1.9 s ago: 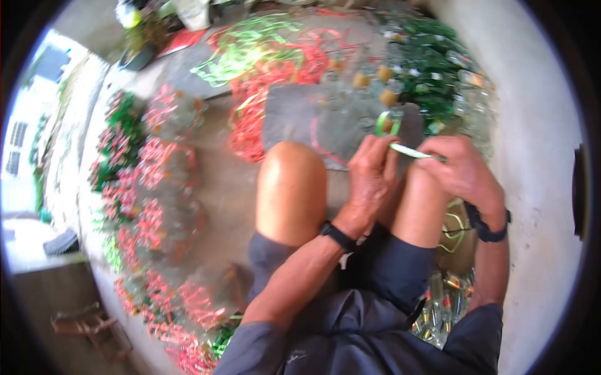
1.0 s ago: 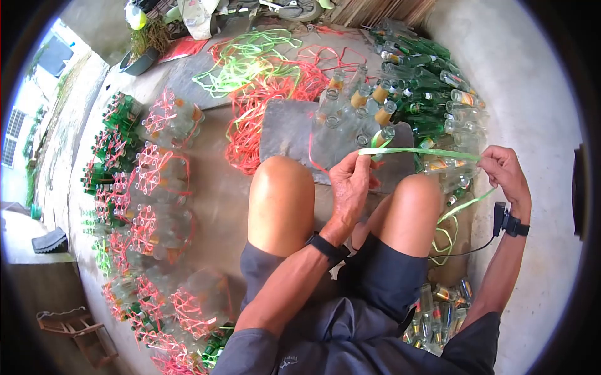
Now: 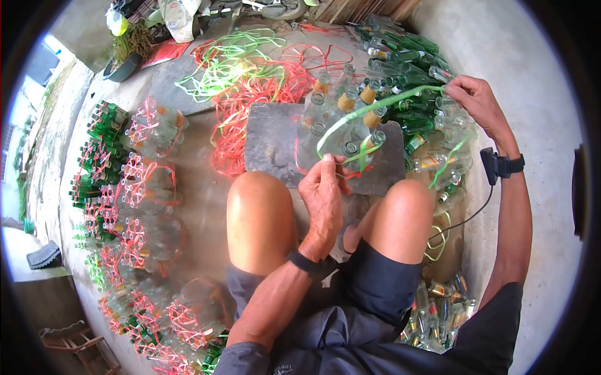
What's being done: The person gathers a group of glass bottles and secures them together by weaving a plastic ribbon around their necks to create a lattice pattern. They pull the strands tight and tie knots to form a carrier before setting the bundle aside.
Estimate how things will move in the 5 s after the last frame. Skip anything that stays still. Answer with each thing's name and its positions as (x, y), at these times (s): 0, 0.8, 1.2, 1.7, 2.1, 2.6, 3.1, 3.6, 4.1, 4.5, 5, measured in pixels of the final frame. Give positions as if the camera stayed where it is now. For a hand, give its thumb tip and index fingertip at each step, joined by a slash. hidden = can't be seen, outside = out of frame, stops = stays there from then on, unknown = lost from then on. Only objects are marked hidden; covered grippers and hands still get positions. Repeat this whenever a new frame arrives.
green plastic ribbon: (376, 105) (309, 85) (306, 91) (311, 101) (310, 108) (309, 114) (308, 126) (308, 131) stops
left hand: (329, 155)/(344, 160) (318, 147)/(334, 155) (317, 145)/(333, 154) (316, 143)/(333, 155) (319, 140)/(335, 152) (325, 144)/(334, 146) (338, 160)/(336, 147) (354, 160)/(342, 145) (354, 160)/(341, 145) (356, 158)/(341, 144) (358, 175)/(353, 168)
right hand: (446, 90)/(450, 100) (345, 54)/(348, 60) (347, 61)/(351, 67) (364, 72)/(365, 81) (372, 79)/(368, 85) (383, 94)/(379, 95) (383, 122)/(378, 102) (375, 123)/(381, 101) (377, 123)/(380, 105) (377, 122)/(376, 112) (377, 119)/(386, 121)

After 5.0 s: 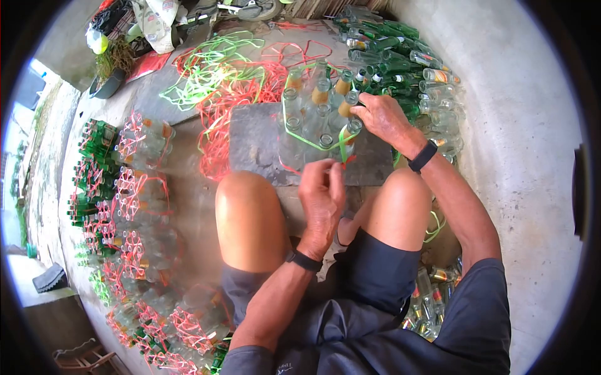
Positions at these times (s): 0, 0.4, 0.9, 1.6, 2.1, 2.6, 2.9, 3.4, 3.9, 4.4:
left hand: (337, 166)/(332, 159) (356, 151)/(339, 131) (352, 136)/(341, 124) (352, 137)/(347, 126) (354, 138)/(345, 126) (356, 141)/(344, 126) (356, 142)/(345, 126) (366, 145)/(359, 142) (358, 139)/(353, 139) (353, 135)/(345, 122)
right hand: (353, 108)/(364, 109) (350, 111)/(362, 111) (363, 113)/(367, 115) (370, 144)/(370, 143) (366, 157)/(364, 153) (361, 158)/(365, 158) (360, 161)/(363, 159) (351, 146)/(353, 141) (340, 132)/(348, 127) (342, 124)/(346, 120)

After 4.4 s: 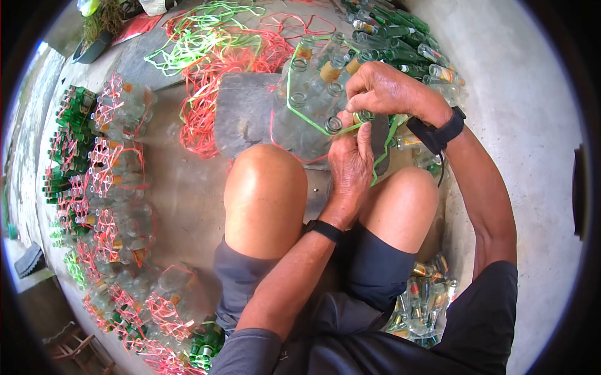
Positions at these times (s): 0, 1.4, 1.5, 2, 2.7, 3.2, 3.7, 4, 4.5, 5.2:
left hand: (365, 123)/(356, 107) (363, 125)/(359, 118) (362, 125)/(359, 117) (364, 128)/(352, 111) (362, 157)/(343, 127) (369, 143)/(373, 149) (346, 142)/(347, 146) (341, 140)/(340, 143) (337, 137)/(335, 148) (337, 138)/(341, 152)
right hand: (354, 108)/(359, 105) (378, 116)/(384, 118) (378, 119)/(383, 121) (375, 131)/(377, 136) (368, 149)/(370, 154) (359, 179)/(361, 180) (390, 147)/(386, 142) (360, 108)/(351, 108) (356, 121)/(357, 123) (345, 118)/(339, 118)

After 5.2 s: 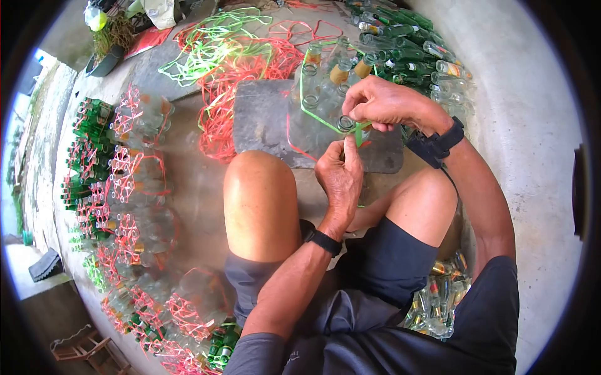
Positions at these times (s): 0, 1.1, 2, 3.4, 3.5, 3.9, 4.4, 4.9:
left hand: (350, 137)/(354, 150) (352, 134)/(364, 145) (356, 134)/(368, 147) (357, 147)/(368, 163) (361, 155)/(371, 170) (363, 152)/(367, 164) (360, 154)/(364, 171) (353, 157)/(360, 168)
right hand: (355, 117)/(349, 117) (366, 93)/(362, 105) (375, 113)/(351, 97) (346, 96)/(337, 88) (346, 96)/(338, 87) (344, 100)/(335, 90) stops

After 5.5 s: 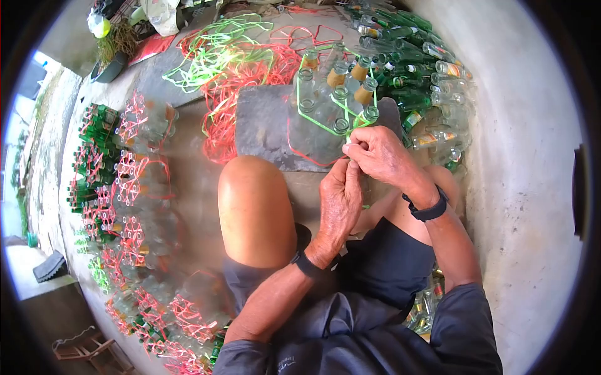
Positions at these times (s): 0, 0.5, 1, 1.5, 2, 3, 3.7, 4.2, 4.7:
green plastic ribbon: (300, 112) (300, 113) (301, 113) (300, 113) (301, 113) (302, 113) (346, 109) stops
left hand: (354, 161)/(361, 169) (350, 135)/(362, 141) (348, 136)/(357, 145) (346, 140)/(354, 151) (346, 141)/(351, 152) (346, 142)/(342, 150) (337, 106)/(326, 113) (326, 108)/(320, 113) (319, 119)/(313, 123)
right hand: (347, 147)/(361, 153) (358, 153)/(364, 157) (368, 117)/(357, 97) (362, 116)/(346, 94) (364, 125)/(348, 95) (356, 122)/(346, 94) (351, 123)/(342, 96) (358, 117)/(345, 99) (352, 122)/(343, 95)

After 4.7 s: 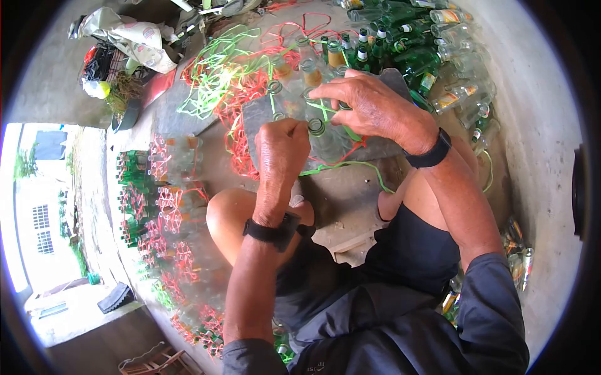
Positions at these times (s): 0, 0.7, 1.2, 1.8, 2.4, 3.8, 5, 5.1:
green plastic ribbon: (321, 107) (279, 128) (281, 127) (281, 127) (286, 124) (281, 126) (285, 124) (286, 124)
left hand: (301, 125)/(299, 129) (298, 139)/(300, 136) (304, 141)/(306, 140) (306, 132)/(310, 132) (303, 125)/(310, 138) (302, 124)/(311, 142) (304, 124)/(317, 132) (303, 123)/(316, 132)
right hand: (335, 117)/(314, 93) (340, 117)/(315, 96) (339, 118)/(314, 96) (330, 108)/(306, 93) (316, 111)/(297, 122) (318, 104)/(313, 106) (309, 79)/(317, 75) (309, 79)/(316, 76)

